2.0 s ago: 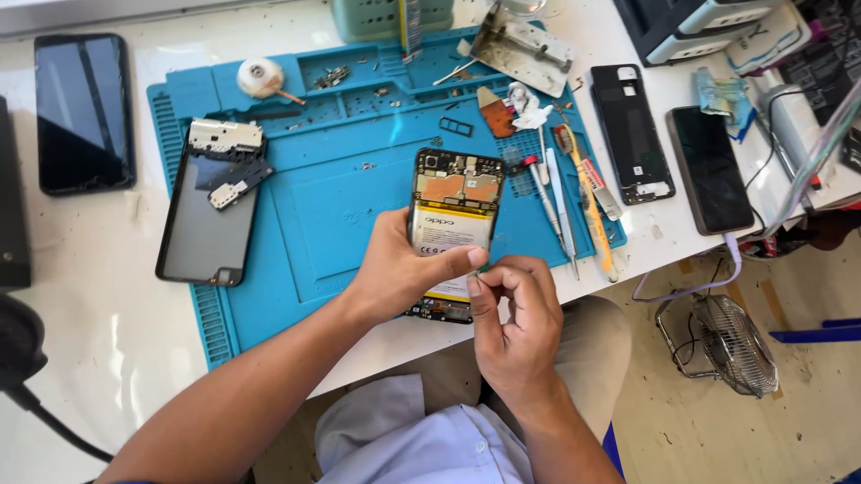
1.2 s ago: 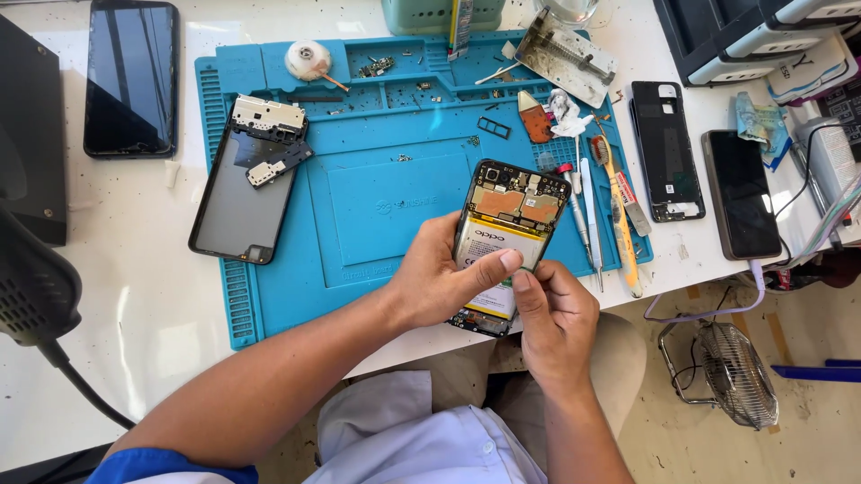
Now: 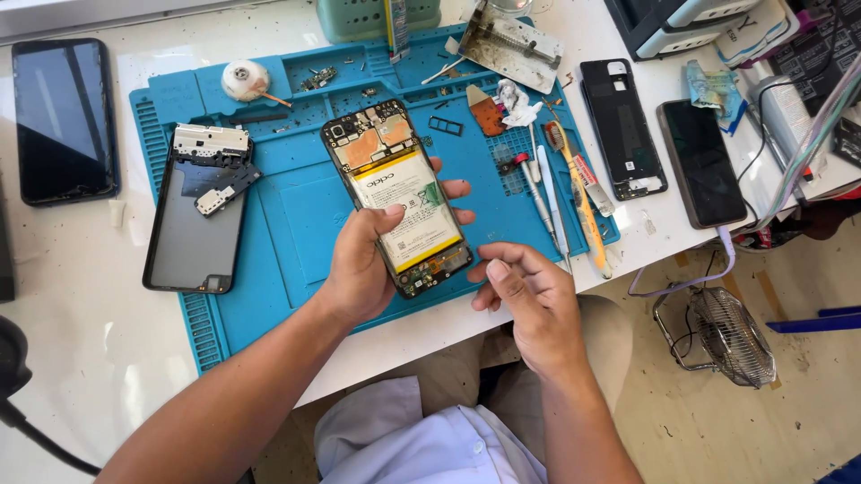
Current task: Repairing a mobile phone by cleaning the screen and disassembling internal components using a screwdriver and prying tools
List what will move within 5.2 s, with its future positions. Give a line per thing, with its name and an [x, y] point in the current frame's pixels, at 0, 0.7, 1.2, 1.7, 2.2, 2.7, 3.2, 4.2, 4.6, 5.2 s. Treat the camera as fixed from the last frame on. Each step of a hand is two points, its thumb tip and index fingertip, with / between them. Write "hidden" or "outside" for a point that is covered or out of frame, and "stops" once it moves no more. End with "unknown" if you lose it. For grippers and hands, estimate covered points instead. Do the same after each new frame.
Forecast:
opened OPPO phone with exposed battery: [397, 199] [413, 207] [420, 214] [423, 217] [427, 219] [433, 222] stops
left hand: [398, 221]/[437, 161] [419, 229]/[450, 170] [421, 238]/[463, 179] [427, 243]/[465, 186] [426, 243]/[466, 188] [439, 246]/[467, 198] [439, 249]/[472, 213] [439, 253]/[476, 220] [436, 248]/[477, 225] [431, 244]/[473, 224]
right hand: [497, 267]/[483, 250] [457, 297]/[457, 255] [454, 313]/[467, 262] [454, 310]/[466, 266] [449, 307]/[466, 262] [453, 310]/[492, 248] [456, 315]/[492, 248] [461, 303]/[485, 249] [459, 302]/[475, 248] [453, 301]/[464, 267]

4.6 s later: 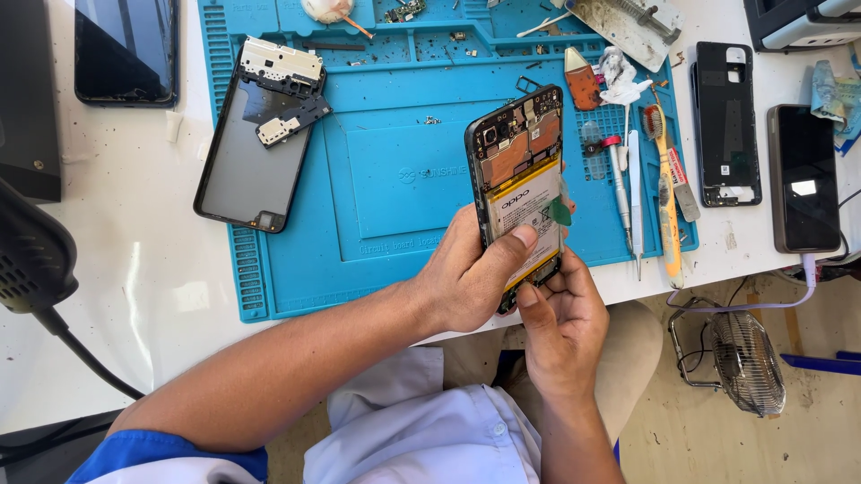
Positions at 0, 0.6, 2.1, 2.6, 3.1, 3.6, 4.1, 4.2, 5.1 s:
left hand: [528, 229]/[570, 211] [524, 224]/[568, 209] [516, 223]/[554, 206] [517, 222]/[553, 208] [519, 226]/[557, 210] [521, 226]/[555, 212] [524, 233]/[558, 214] [525, 234]/[558, 218] [524, 240]/[549, 233]
right hand: [527, 289]/[546, 234] [517, 287]/[530, 252] [521, 287]/[536, 242] [523, 297]/[540, 241] [525, 305]/[540, 245] [522, 301]/[539, 245] [524, 301]/[538, 246] [525, 301]/[542, 242] [520, 300]/[529, 261]

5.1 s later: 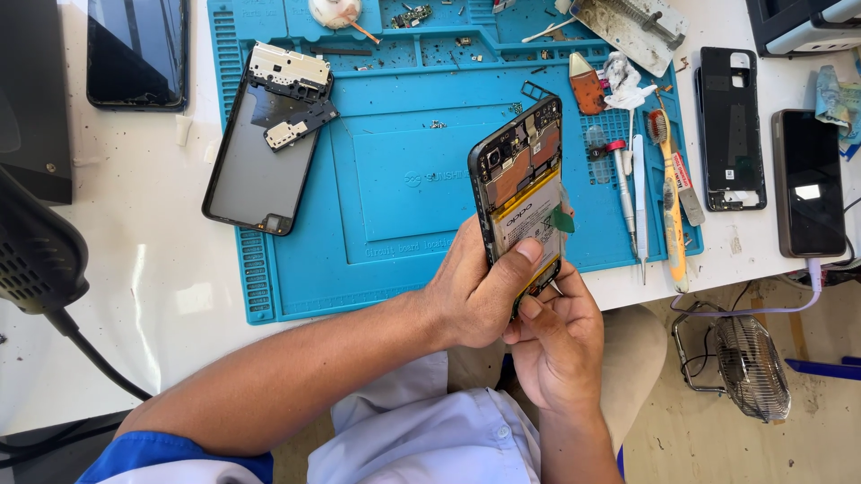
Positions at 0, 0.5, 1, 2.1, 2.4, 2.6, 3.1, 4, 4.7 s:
left hand: [533, 243]/[557, 236] [537, 248]/[574, 222] stops

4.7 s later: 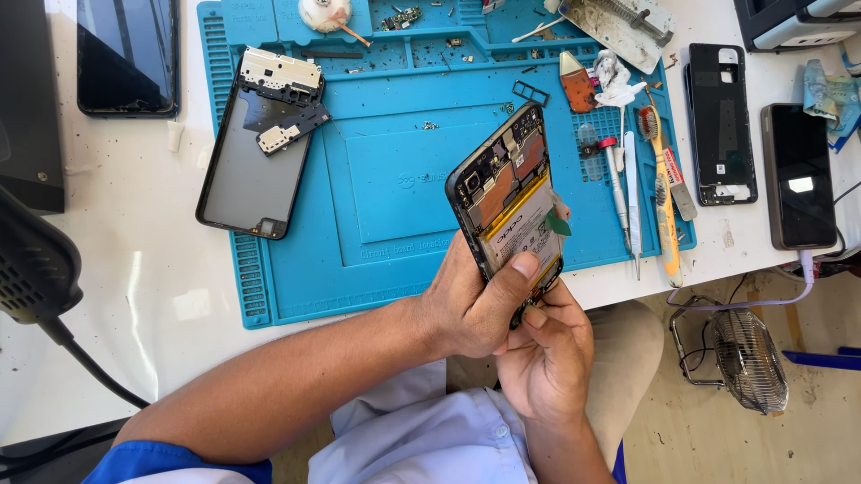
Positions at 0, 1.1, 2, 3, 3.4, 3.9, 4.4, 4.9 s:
opened OPPO phone with exposed battery: [511, 218] [514, 214] [564, 229] [578, 241] [564, 244] [569, 241] [561, 248] [559, 246]
left hand: [529, 253]/[562, 215] [531, 234]/[559, 194] [508, 171]/[513, 164] [524, 188]/[523, 174] [495, 150]/[506, 205] [425, 126]/[529, 133] [511, 167]/[521, 162] [480, 145]/[518, 185]
right hand: [529, 310]/[519, 265] [544, 309]/[526, 268] [579, 283]/[565, 268] [591, 298]/[580, 285] [578, 302]/[570, 288] [578, 297]/[569, 275] [571, 303]/[562, 287] [570, 302]/[559, 284]

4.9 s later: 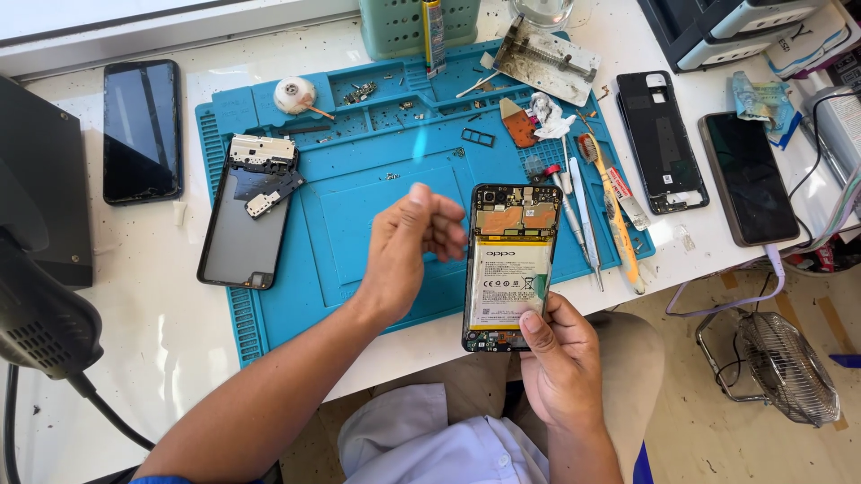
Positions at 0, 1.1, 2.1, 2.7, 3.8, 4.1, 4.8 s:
opened OPPO phone with exposed battery: [510, 268] [447, 275] [414, 266] stops
small black and silver speaker module: [274, 194] [274, 194] [274, 194] hidden [478, 253] [472, 252] [470, 251]
left hand: [417, 190]/[463, 218] [475, 327]/[488, 242] [470, 310]/[427, 237] [291, 196]/[270, 176] [469, 273]/[469, 227] [466, 270]/[464, 228] [462, 270]/[460, 227]
right hand: [527, 317]/[518, 302] [544, 312]/[541, 258] [490, 299]/[492, 294] [489, 302]/[488, 302] [495, 263]/[497, 254] [488, 256]/[488, 251] [468, 276]/[484, 254]

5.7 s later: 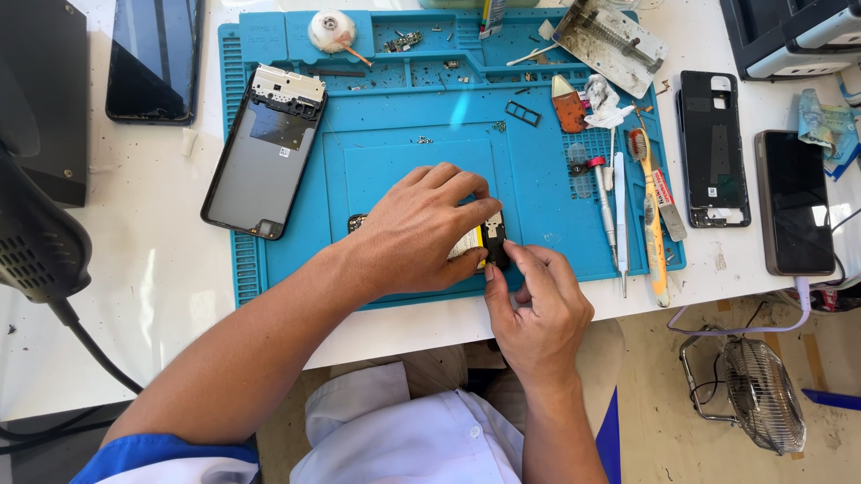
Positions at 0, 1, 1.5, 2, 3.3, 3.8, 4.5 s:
opened OPPO phone with exposed battery: [429, 242] [429, 242] [429, 242] [429, 242] [429, 242] [429, 242] [449, 253]
small black and silver speaker module: [494, 238] [495, 239] [496, 236] [498, 239] [493, 238] [493, 237] [521, 256]
left hand: [479, 253]/[490, 214] [481, 253]/[493, 219] [480, 253]/[494, 222] [473, 259]/[500, 217] [464, 251]/[491, 225] [468, 220]/[474, 195] [474, 303]/[482, 228]
right hand: [497, 266]/[507, 244] [497, 263]/[498, 254] [500, 263]/[500, 255] [499, 262]/[499, 253] [494, 265]/[493, 244] [494, 266]/[501, 231] [526, 252]/[520, 255]

